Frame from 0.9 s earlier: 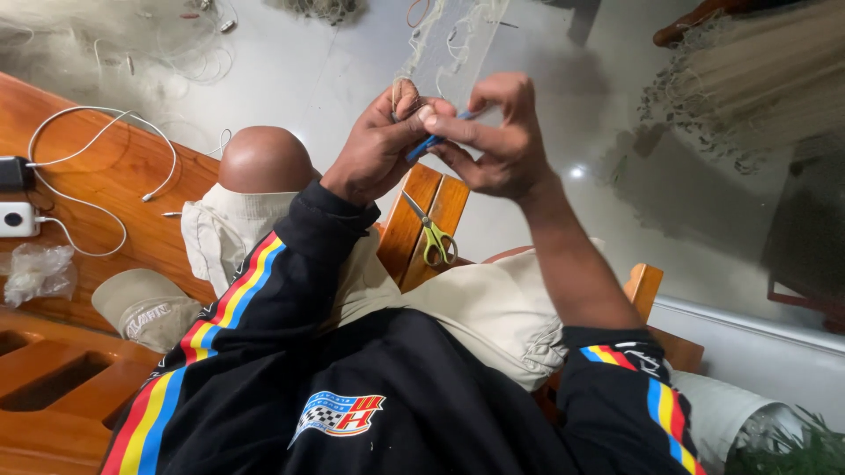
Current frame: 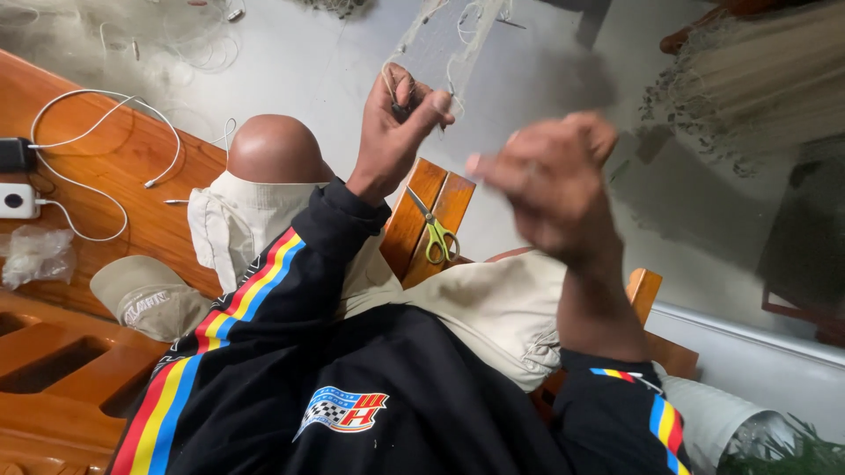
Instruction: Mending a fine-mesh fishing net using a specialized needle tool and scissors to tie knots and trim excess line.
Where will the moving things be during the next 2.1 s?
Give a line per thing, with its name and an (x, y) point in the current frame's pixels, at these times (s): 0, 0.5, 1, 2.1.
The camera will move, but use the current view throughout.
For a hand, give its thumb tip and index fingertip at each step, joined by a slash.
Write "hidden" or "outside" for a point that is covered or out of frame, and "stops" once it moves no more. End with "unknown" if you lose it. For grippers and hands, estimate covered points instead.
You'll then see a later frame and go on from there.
blue netting needle: (458, 107) (462, 94) (457, 99) (502, 93)
left hand: (444, 100)/(406, 103) (432, 90)/(401, 105) (440, 102)/(407, 108) (453, 128)/(411, 114)
right hand: (509, 165)/(472, 164) (475, 84)/(473, 86) (461, 106)/(453, 70) (479, 104)/(467, 123)

